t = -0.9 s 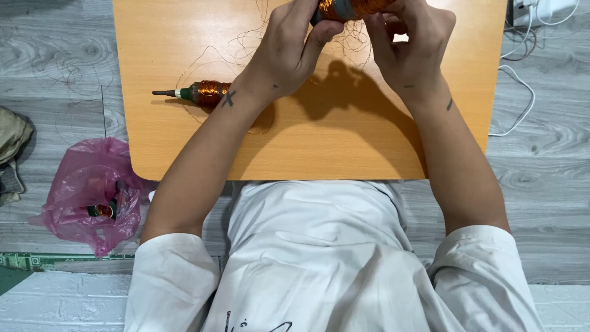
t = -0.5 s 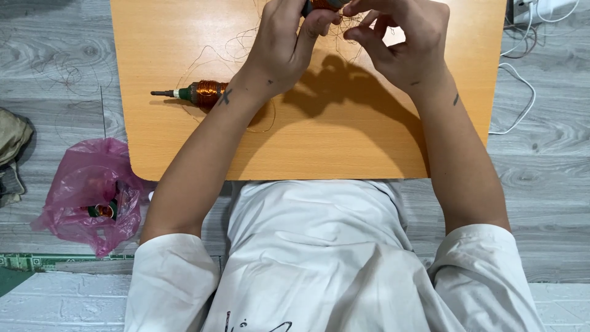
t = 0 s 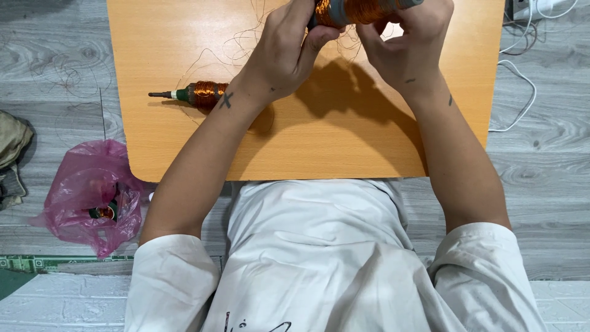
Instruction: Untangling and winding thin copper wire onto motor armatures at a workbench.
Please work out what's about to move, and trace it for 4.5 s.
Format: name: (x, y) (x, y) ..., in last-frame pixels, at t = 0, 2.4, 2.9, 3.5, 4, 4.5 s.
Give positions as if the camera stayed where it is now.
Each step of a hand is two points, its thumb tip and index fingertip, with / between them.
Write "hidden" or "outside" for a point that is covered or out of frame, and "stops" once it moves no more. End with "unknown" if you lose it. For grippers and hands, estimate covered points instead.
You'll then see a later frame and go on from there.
gray tube spool wound with copper wire: (361, 8) hidden hidden hidden (337, 11) (371, 14)
tangle of thin copper wire: (346, 41) (327, 30) (324, 34) (327, 31) (334, 61) (332, 43)
right hand: (368, 16)/(376, 19) outside/(354, 16) (346, 6)/(348, 21) (358, 2)/(349, 8) (332, 17)/outside (355, 23)/outside

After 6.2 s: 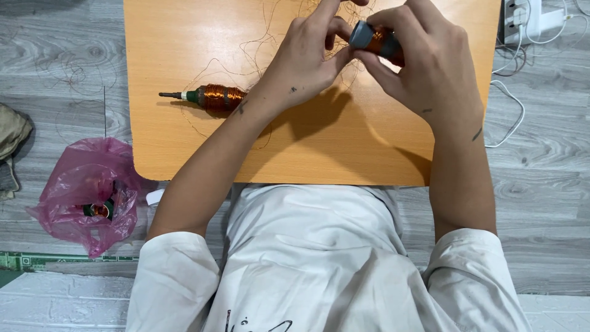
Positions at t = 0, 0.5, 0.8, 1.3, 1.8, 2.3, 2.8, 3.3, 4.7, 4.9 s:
gray tube spool wound with copper wire: (382, 42) (384, 42) (393, 32) (396, 24) (392, 28) (389, 31) (396, 30) (391, 35) (398, 33) (400, 32)
tangle of thin copper wire: (345, 63) (346, 51) (352, 38) (356, 30) (352, 26) (350, 31) (357, 38) (351, 41) (358, 31) (357, 37)
left hand: (360, 49)/(358, 3) (356, 53)/(354, 4) (347, 32)/(345, 15) (346, 33)/(353, 24) (353, 35)/(354, 26) (339, 16)/(338, 13) (339, 18)/(351, 13) (348, 16)/(349, 11) (343, 21)/(346, 23) (339, 30)/(347, 25)
right hand: (358, 47)/(376, 23) (364, 50)/(376, 28) (376, 35)/(379, 23) (377, 19)/(390, 14) (369, 27)/(388, 10) (371, 30)/(386, 13) (377, 22)/(393, 14) (373, 32)/(385, 16) (382, 27)/(396, 17) (381, 25)/(401, 20)

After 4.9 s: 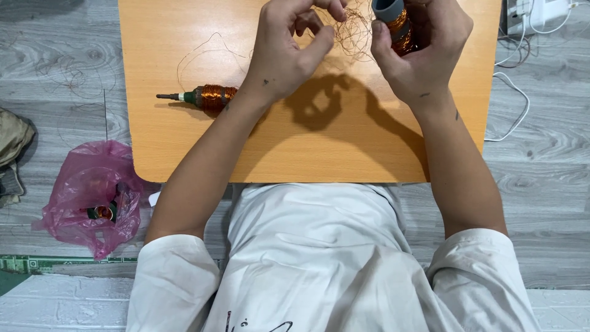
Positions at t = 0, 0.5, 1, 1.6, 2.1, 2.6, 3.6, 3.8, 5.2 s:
gray tube spool wound with copper wire: (397, 26) (394, 29) (391, 30) (391, 31) (405, 27) (390, 41) (383, 42) (385, 43) (379, 42)
tangle of thin copper wire: (353, 32) (348, 37) (349, 44) (352, 46) (359, 46) (356, 47) (350, 51) (351, 52) (344, 46)
left hand: (334, 25)/(343, 20) (328, 11)/(352, 8) (349, 17)/(346, 14) (341, 30)/(336, 32) (351, 28)/(349, 26) (348, 20)/(350, 19) (345, 22)/(349, 19) (348, 28)/(343, 28) (338, 13)/(328, 30)
right hand: (378, 18)/(398, 13) (376, 26)/(397, 13) (372, 26)/(394, 15) (374, 26)/(396, 21) (387, 19)/(415, 25) (372, 40)/(382, 26) (381, 23)/(368, 36) (384, 17)/(372, 31) (378, 19)/(365, 24)

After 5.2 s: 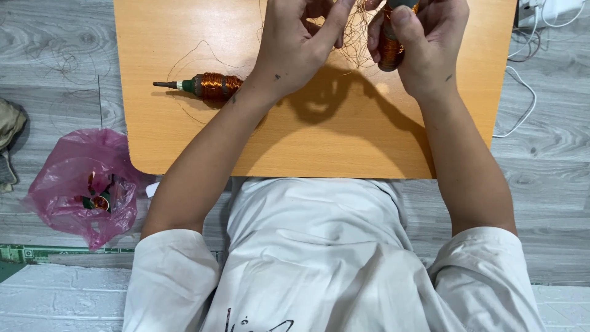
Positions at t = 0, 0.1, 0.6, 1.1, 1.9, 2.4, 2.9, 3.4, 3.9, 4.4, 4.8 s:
gray tube spool wound with copper wire: (393, 31) (393, 31) (393, 32) (401, 21) (392, 37) (395, 37) (407, 31) (411, 29) (399, 41) (394, 38) (399, 30)
tangle of thin copper wire: (356, 35) (356, 35) (355, 39) (355, 42) (355, 46) (359, 49) (368, 53) (367, 53) (361, 51) (354, 45) (358, 42)
left hand: outside/(339, 17) outside/(337, 19) (351, 1)/(345, 9) (347, 3)/(346, 6) (355, 19)/(356, 3) (358, 23)/(360, 24) (364, 26)/(366, 25) (360, 21)/(363, 22) (363, 19)/(366, 17) (365, 22)/(367, 22) (360, 18)/(365, 17)
right hand: (395, 6)/(378, 11) (396, 6)/(373, 13) (393, 12)/(393, 4) (383, 17)/(403, 3) (369, 36)/(383, 15) (374, 37)/(394, 24) (386, 18)/(395, 34) (385, 30)/(391, 39) (375, 41)/(393, 29) (366, 29)/(396, 26) (374, 20)/(406, 18)

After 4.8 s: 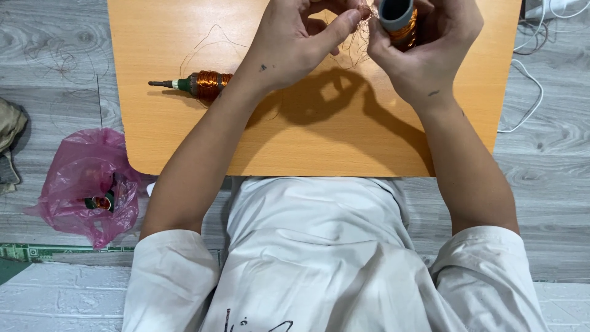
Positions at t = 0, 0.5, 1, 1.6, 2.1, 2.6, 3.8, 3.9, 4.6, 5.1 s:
gray tube spool wound with copper wire: (399, 24) (398, 24) (400, 22) (400, 20) (393, 24) (387, 26) (389, 16) (393, 14) (386, 23) (378, 26)
tangle of thin copper wire: (356, 37) (356, 43) (358, 37) (360, 41) (354, 35) (349, 36) (348, 24) (350, 24) (343, 34) (336, 36)
left hand: (357, 12)/(362, 10) (364, 29)/(361, 26) (348, 22)/(339, 24) (355, 2)/(339, 12) outside/(343, 12) (353, 2)/(341, 18) outside outside/(341, 3) outside/(343, 4) outside/(315, 25)
right hand: (373, 14)/(406, 11) (364, 12)/(400, 15) (371, 6)/(405, 22) (376, 11)/(409, 16) (366, 13)/(389, 2) (358, 13)/(379, 8) (363, 6)/(389, 12) (363, 3)/(393, 16) (368, 24)/(383, 14) (355, 22)/(368, 5)

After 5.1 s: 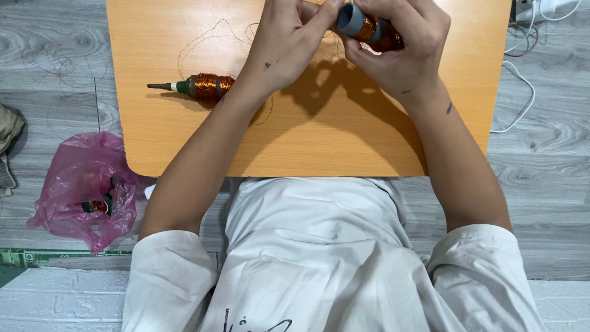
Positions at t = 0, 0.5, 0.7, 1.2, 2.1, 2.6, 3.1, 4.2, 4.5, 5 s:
gray tube spool wound with copper wire: (372, 30) (366, 27) (362, 25) (369, 14) (356, 24) (355, 28) (363, 26) (349, 1) (365, 12) outside
tangle of thin copper wire: (332, 39) (334, 40) (336, 37) (328, 3) (358, 5) (362, 21) (362, 21) (362, 21) (362, 21) (360, 7)
left hand: outside/(312, 29) (338, 8)/outside (340, 13)/(341, 12) (358, 35)/(361, 38) (361, 36)/(369, 9) (354, 43)/(362, 2) (354, 36)/(361, 0) outside (362, 16)/outside (360, 25)/outside
right hand: (351, 25)/(363, 9) (345, 34)/(358, 3) (349, 34)/(362, 11) (365, 29)/(367, 0) (344, 30)/(354, 26) (357, 35)/(375, 30) (368, 38)/(391, 24) (445, 12)/outside (343, 40)/outside (380, 1)/outside

